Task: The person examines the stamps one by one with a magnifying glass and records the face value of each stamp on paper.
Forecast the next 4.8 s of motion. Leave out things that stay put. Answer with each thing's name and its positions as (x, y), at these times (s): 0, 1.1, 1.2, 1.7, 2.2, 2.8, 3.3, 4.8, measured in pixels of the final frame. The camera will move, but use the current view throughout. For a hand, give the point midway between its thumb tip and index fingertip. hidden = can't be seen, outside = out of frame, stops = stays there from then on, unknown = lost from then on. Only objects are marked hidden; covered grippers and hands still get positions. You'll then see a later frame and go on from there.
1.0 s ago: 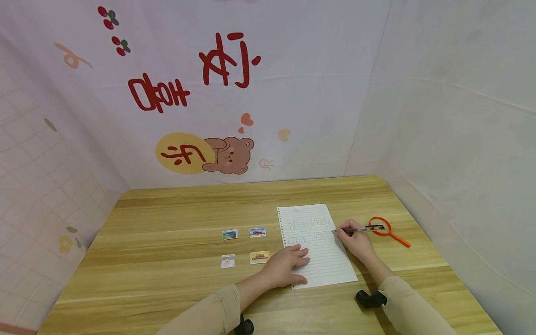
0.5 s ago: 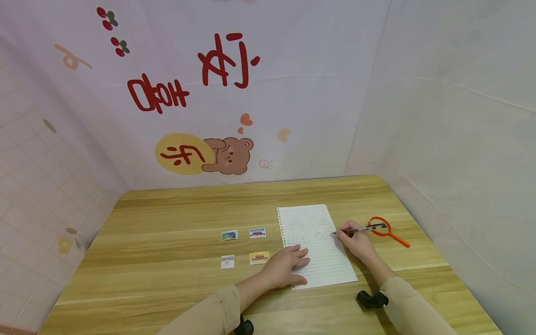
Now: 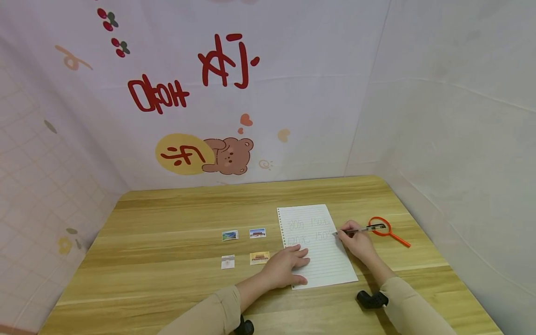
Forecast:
black and clear pen: (359, 230) (358, 230) (359, 230) (359, 231) (358, 230) (365, 230) (366, 240) (363, 232)
right hand: (341, 235) (340, 235) (341, 235) (341, 237) (338, 235) (342, 229) (353, 226) (359, 231)

